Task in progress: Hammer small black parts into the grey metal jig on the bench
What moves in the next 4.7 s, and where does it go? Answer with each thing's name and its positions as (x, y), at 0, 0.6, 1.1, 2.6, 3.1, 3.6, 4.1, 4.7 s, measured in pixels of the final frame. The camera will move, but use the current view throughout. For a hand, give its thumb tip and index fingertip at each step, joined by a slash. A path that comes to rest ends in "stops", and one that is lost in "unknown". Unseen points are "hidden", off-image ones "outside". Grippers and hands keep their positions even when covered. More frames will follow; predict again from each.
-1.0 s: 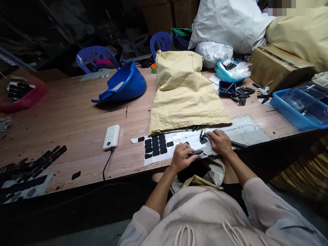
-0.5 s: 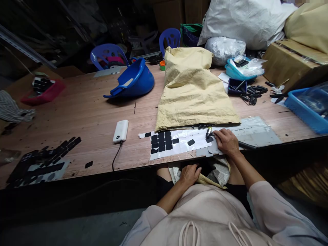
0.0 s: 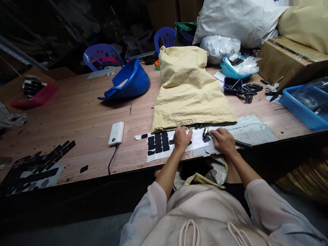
slim black plastic part: hidden (187, 135) (192, 139) (193, 139) (193, 140) (199, 151) (205, 165) hidden
left hand: (190, 130)/(189, 130) (187, 136)/(188, 135) (193, 142)/(193, 138) (193, 141)/(193, 138) (192, 143)/(193, 138) (199, 153)/(199, 150) (204, 162)/(205, 160) (194, 132)/(194, 131)

